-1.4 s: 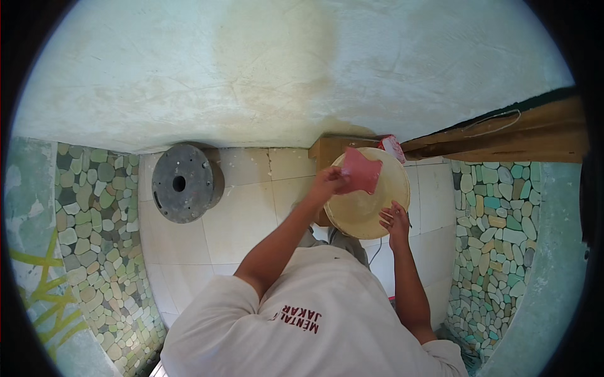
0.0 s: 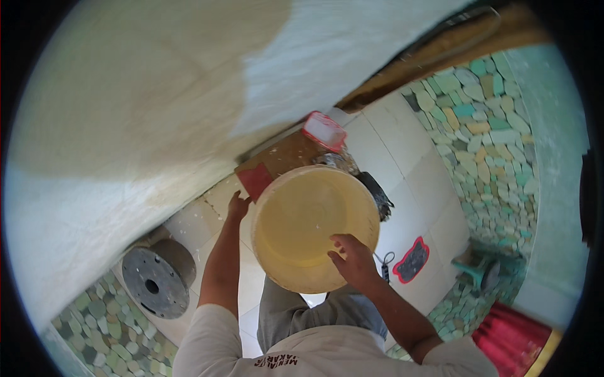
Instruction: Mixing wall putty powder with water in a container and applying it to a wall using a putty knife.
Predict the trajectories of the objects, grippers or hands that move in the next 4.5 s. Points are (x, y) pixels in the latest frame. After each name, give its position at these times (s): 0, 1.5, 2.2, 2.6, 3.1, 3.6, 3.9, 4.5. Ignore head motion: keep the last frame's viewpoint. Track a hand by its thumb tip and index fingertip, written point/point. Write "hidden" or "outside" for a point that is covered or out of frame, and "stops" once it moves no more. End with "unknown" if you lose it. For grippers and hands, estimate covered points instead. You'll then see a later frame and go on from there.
red rectangular plastic tub: (325, 131) (325, 131) (317, 133) (319, 133) (352, 138) (407, 190) (416, 228) (387, 276)
left hand: (251, 199)/(240, 191) (365, 291)/(358, 289) (410, 241)/(404, 238) (409, 244)/(403, 241) (386, 229)/(380, 226) (372, 205)/(376, 178) (376, 240)/(383, 208) (363, 285)/(365, 262)
right hand: (333, 253)/(335, 239) (369, 149)/(366, 147) (329, 133)/(329, 131) (331, 132)/(332, 133) (364, 136)/(364, 140) (421, 179)/(419, 183) (434, 215)/(426, 213) (398, 220)/(392, 217)

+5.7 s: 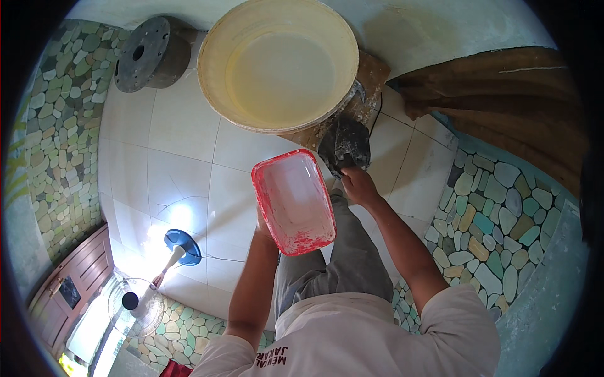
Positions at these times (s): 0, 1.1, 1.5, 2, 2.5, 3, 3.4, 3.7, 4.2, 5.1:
red rectangular plastic tub: (293, 202) (311, 192) (318, 170) (322, 161) (307, 145) (242, 48) (246, 44) (249, 42) (266, 87) (290, 182)
left hand: (270, 181)/(296, 174) (288, 161)/(318, 155) (287, 143)/(338, 127) (301, 136)/(350, 136) (293, 123)/(343, 119) (231, 34)/(284, 21) unknown
right hand: (344, 176)/(343, 173) (342, 156)/(348, 148) (344, 149)/(347, 141) (340, 153)/(341, 149) (337, 146)/(337, 135) (334, 146)/(337, 130) (331, 147)/(334, 133) (329, 146)/(332, 135) (329, 139)/(330, 131) (333, 142)/(341, 129)

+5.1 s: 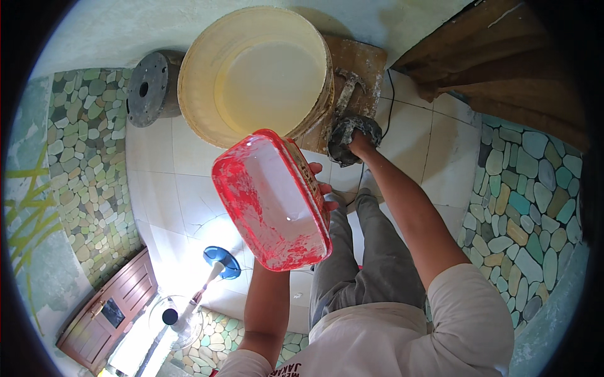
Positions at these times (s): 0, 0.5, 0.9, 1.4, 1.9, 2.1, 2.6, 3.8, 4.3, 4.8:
red rectangular plastic tub: (272, 200) (299, 211) (302, 217) (301, 220) (304, 217) (302, 215) (300, 212) (316, 199) (323, 180) (329, 172)
left hand: (248, 183)/(307, 158) (278, 192)/(318, 175) (281, 196)/(323, 180) (276, 201)/(324, 184) (279, 195)/(323, 180) (279, 195)/(320, 179) (279, 192)/(317, 177) (291, 184)/(315, 172) (295, 169)/(317, 155) (297, 164)/(325, 150)
right hand: (345, 141)/(351, 127) (350, 142)/(351, 135) (343, 140)/(346, 132) (344, 140)/(350, 130) (343, 145)/(348, 138) (344, 148)/(350, 141) (345, 149)/(349, 141) (345, 151)/(348, 145) (351, 150)/(352, 143) (351, 148)/(350, 139)

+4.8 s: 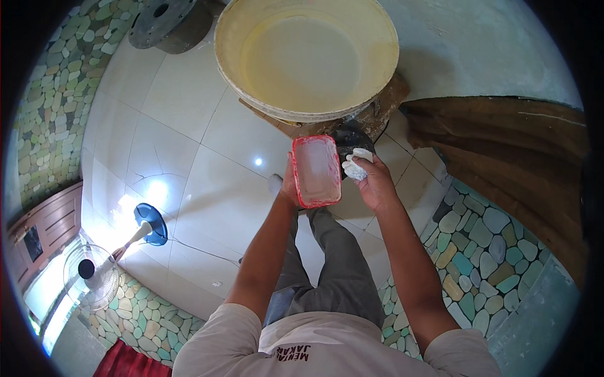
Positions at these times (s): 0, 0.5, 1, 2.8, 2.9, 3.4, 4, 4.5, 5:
red rectangular plastic tub: (316, 172) (324, 171) (325, 166) (332, 166) (332, 167) (335, 169) stops
left hand: (287, 150)/(321, 148) (292, 149)/(326, 146) (291, 142)/(326, 139) (293, 141)/(334, 140) (294, 142)/(333, 140) unknown
right hand: (355, 157)/(356, 149) (318, 167)/(318, 150) (316, 150)/(315, 132) (330, 193)/(319, 177) (335, 189)/(324, 172) (340, 162)/(337, 152) (332, 158)/(324, 138) (334, 179)/(324, 161) (342, 192)/(335, 168)

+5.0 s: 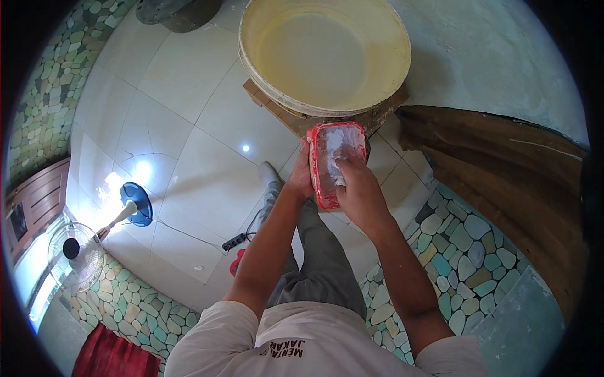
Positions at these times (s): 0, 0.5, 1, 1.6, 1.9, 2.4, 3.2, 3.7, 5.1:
red rectangular plastic tub: (338, 165) (340, 166) (341, 167) (342, 169) (342, 170) (345, 170) (352, 177) (355, 179) (348, 173)
right hand: (341, 184)/(338, 161) (342, 190)/(335, 171) (340, 188)/(334, 161) (343, 189)/(336, 166) (343, 189)/(338, 168) (338, 190)/(335, 158) (378, 166)/(355, 157) (362, 198)/(356, 167) (340, 201)/(335, 176)

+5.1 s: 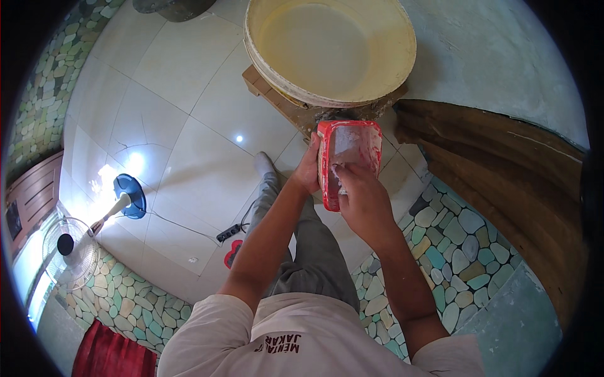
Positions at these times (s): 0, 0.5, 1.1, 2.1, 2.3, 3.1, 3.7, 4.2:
red rectangular plastic tub: (349, 164) (347, 162) (346, 161) (295, 169) (288, 172) (304, 177) (306, 183) (309, 182)
black plastic bag of putty powder: (331, 116) (331, 116) (331, 116) (331, 116) (331, 116) (347, 132) stops
left hand: (309, 130)/(348, 134) (311, 126)/(350, 133) (313, 124)/(355, 133) (283, 138)/(307, 143) (278, 140)/(301, 147) (280, 135)/(312, 147) (286, 142)/(315, 155) (288, 140)/(319, 152)
right hand: (343, 191)/(338, 166) (352, 175)/(352, 150) (392, 162)/(386, 146) (345, 147)/(346, 140) (337, 145)/(340, 138) (323, 136)/(327, 129) (328, 129)/(332, 123) (328, 136)/(333, 133)

